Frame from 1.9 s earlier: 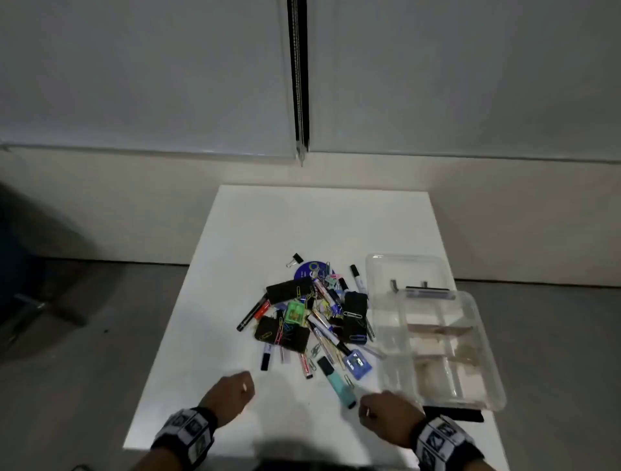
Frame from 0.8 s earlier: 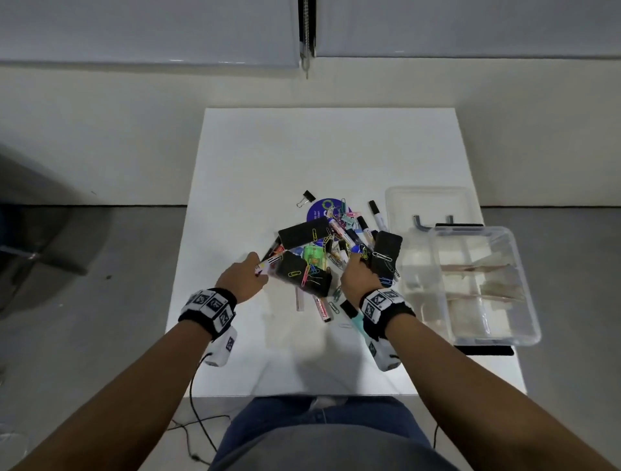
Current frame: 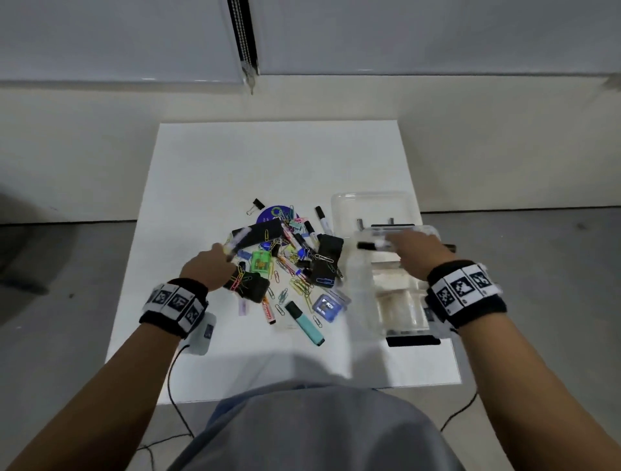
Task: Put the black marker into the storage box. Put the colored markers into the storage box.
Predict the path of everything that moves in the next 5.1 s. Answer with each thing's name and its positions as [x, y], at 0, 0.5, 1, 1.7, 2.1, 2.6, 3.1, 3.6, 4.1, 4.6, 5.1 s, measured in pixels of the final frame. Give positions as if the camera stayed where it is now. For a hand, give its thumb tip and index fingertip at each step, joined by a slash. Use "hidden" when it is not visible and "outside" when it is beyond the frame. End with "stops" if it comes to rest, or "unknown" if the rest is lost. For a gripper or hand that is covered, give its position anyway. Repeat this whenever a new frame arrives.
black-capped white marker: [236, 241] [391, 258] [403, 276] [392, 272] [392, 272] [392, 272] [392, 272] hidden hidden hidden hidden
black-capped white marker: [376, 246] hidden hidden [393, 282] [393, 282] [393, 282] [393, 282] hidden hidden hidden hidden
bunch of black markers: [311, 231] [311, 231] [311, 231] [311, 231] [311, 231] [307, 241] [308, 247] [331, 191] [440, 255] hidden hidden
blue-capped markers: [292, 239] [292, 239] [292, 239] [292, 239] [292, 239] [272, 233] [299, 234] [307, 222] [360, 225] [404, 275] [395, 283]
left hand: [231, 260]/[221, 260] [363, 266]/[370, 263] [389, 276]/[403, 270] [288, 259]/[286, 256] [281, 264]/[271, 238] [273, 252]/[267, 240] [301, 251]/[287, 246] [311, 234]/[298, 233] [355, 242]/[353, 230] [388, 277]/[392, 268] [314, 232]/[312, 232]
right hand: [408, 250]/[387, 243] [418, 274]/[412, 273] [438, 279]/[430, 256] [316, 270]/[325, 229] [324, 249]/[328, 244] [304, 245]/[320, 245] [309, 250]/[315, 259] [342, 206]/[338, 201] [405, 266]/[403, 264] [435, 282]/[428, 254] [361, 274]/[350, 260]

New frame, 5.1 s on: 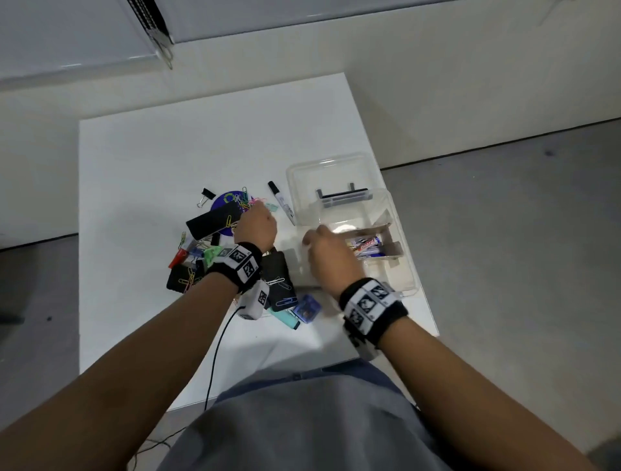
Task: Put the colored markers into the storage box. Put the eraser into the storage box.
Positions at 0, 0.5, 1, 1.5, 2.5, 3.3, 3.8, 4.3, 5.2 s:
slim black-capped marker: [281, 202] [281, 202] [283, 187] [287, 180] [349, 243] [349, 243] [349, 243] [349, 243] hidden
thin black-capped pen: hidden hidden [305, 257] [356, 243] hidden hidden hidden hidden hidden
teal highlighter: [285, 318] [285, 318] [285, 318] [285, 318] [285, 318] [235, 282] [244, 282] [266, 251] [362, 250]
red-capped marker: [180, 255] [180, 255] [180, 255] [180, 255] [180, 255] [184, 251] [186, 248] [173, 271] [218, 264]
left hand: [268, 216]/[267, 216] [265, 226]/[256, 230] [298, 203]/[282, 198] [289, 196]/[281, 194] [232, 249]/[238, 251] [179, 263]/[179, 256] [189, 254]/[184, 266] [199, 293]/[182, 290] [217, 280]/[218, 266]
right hand: [320, 253]/[306, 240] [295, 279]/[298, 276] [326, 245]/[322, 240] [397, 232]/[393, 210] [275, 273]/[270, 270] [225, 297]/[237, 281] [241, 294]/[245, 287] [255, 274]/[263, 267] [353, 239]/[353, 230]

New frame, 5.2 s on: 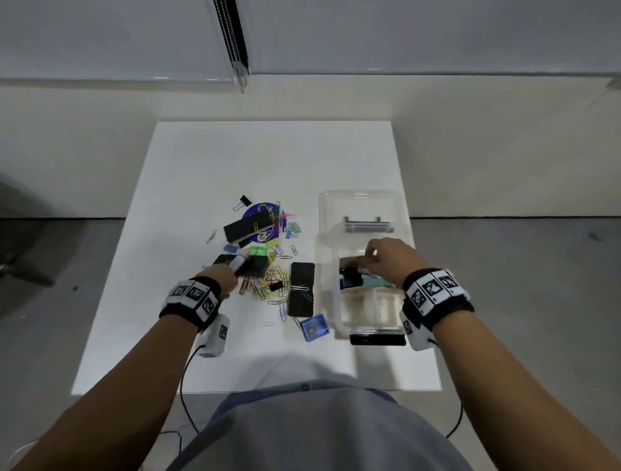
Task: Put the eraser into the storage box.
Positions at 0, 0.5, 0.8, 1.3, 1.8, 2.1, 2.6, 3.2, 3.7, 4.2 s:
red-capped marker: [239, 260] [335, 245] [384, 265] [351, 268] stops
blue-backed board eraser: [246, 265] [246, 265] [246, 265] [246, 265] [226, 250] [231, 253] [229, 252] [239, 250] [258, 232] [370, 220]
left hand: [234, 275]/[237, 264] [316, 254]/[317, 247] [356, 271]/[364, 260] [257, 244]/[254, 229] [230, 245]/[238, 251] [235, 244]/[247, 255] [232, 241]/[245, 251] [241, 238]/[252, 242] [267, 240]/[263, 226] [336, 223]/[326, 205]
right hand: [369, 265]/[371, 257] [417, 263]/[419, 236] [408, 264]/[406, 236] [372, 258]/[365, 228] [250, 260]/[249, 239] [244, 261]/[244, 258] [238, 255]/[244, 253] [253, 246]/[258, 255] [278, 251]/[284, 245] [393, 214]/[392, 203]

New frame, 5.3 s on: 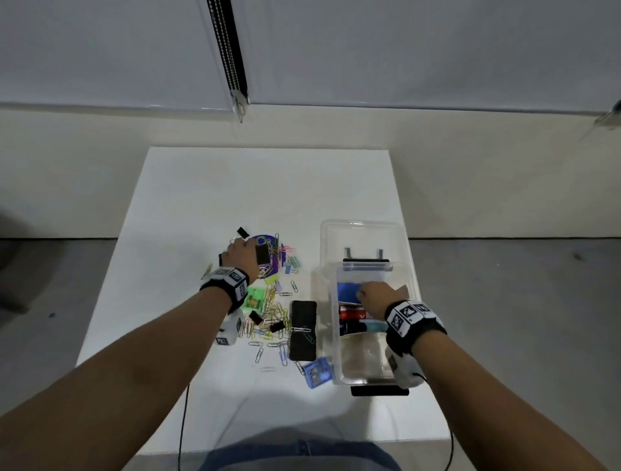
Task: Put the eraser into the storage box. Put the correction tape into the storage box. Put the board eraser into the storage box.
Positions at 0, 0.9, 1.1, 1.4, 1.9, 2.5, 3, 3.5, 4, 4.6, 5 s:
board eraser with pink label: [245, 256] [278, 272] [282, 278] [289, 277] [364, 266] [359, 302] [366, 305] stops
yellow-backed board eraser: [303, 330] [303, 330] [303, 330] [303, 330] [302, 332] [300, 332] [284, 301] [263, 289] [347, 265] [358, 289] [367, 287]
left hand: [252, 263]/[253, 244] [289, 280]/[284, 272] [290, 278]/[292, 283] [296, 283]/[292, 269] [303, 326]/[301, 290] [303, 326]/[301, 300] [274, 275]/[279, 266] [252, 256]/[262, 253] [279, 299]/[280, 288] [340, 288]/[341, 284] [344, 285]/[345, 275]
right hand: [364, 290]/[361, 296] [295, 266]/[296, 263] [298, 268]/[293, 265] [294, 271]/[299, 263] [381, 264]/[378, 256] [384, 287]/[373, 271] [298, 303]/[303, 298] [272, 291]/[280, 290] [365, 276]/[359, 260] [377, 288]/[367, 282] [382, 289]/[375, 284]

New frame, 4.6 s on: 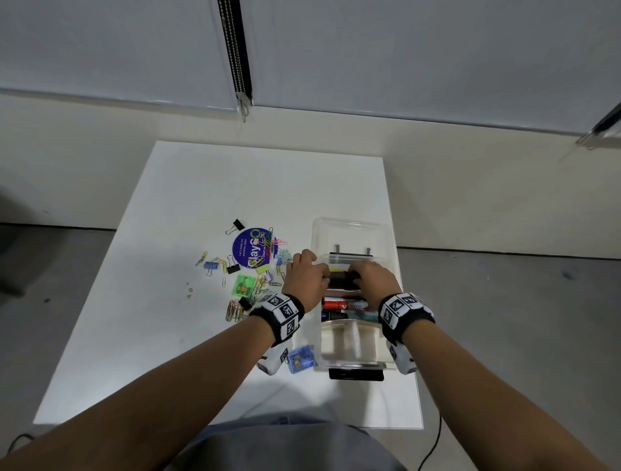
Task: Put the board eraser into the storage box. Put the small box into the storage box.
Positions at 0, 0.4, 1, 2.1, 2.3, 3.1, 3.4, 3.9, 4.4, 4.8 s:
board eraser with pink label: [347, 294] [347, 294] [347, 294] [336, 283] [336, 281] [346, 282] hidden hidden hidden hidden
yellow-backed board eraser: [342, 279] [349, 277] [348, 262] [335, 248] [336, 248] [354, 255] [345, 274] stops
small green box: [244, 286] [244, 286] [244, 286] [244, 286] [244, 286] [244, 286] [244, 286] [244, 286] [251, 276] [317, 265]
small blue box: [302, 358] [302, 358] [302, 358] [302, 358] [302, 358] [302, 358] [302, 358] [302, 358] [313, 332] [324, 305]
left hand: [325, 278]/[326, 274] [329, 275]/[331, 267] [328, 258]/[327, 253] [313, 249]/[313, 242] [315, 252]/[315, 243] [320, 270]/[315, 255] [319, 270]/[316, 255] [235, 289]/[253, 267] [252, 286]/[247, 264] [315, 277]/[319, 247]
right hand: [360, 280]/[351, 275] [364, 281]/[358, 275] [369, 256]/[375, 257] [358, 278]/[352, 275] [352, 279]/[347, 274] [375, 250]/[381, 242] [364, 267]/[370, 260] [305, 287]/[301, 273] [281, 371]/[288, 347] [309, 299]/[325, 292]

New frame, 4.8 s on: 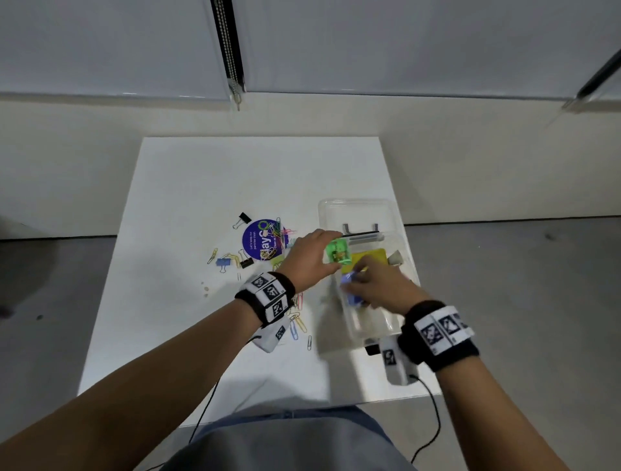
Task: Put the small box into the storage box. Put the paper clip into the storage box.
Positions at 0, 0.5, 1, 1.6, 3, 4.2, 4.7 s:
small green box: [339, 251] [359, 263] [352, 263] [343, 262] stops
small blue box: [351, 288] [356, 272] [359, 261] stops
small pale green clips: [296, 245] [296, 245] [296, 245] hidden [298, 246] hidden [357, 318]
blue binder clip: [223, 262] [223, 262] [223, 262] hidden [256, 252] hidden hidden
left hand: [339, 263]/[340, 233] [345, 262]/[343, 261] [338, 264]/[338, 266] [245, 265]/[247, 254] [262, 249]/[255, 252] [308, 286]/[316, 282] [261, 302]/[257, 294]
right hand: [341, 285]/[353, 276] [366, 251]/[375, 245] [365, 259]/[375, 242] [289, 249]/[291, 237] [291, 245]/[301, 245] [357, 297]/[343, 284] [282, 303]/[288, 292]

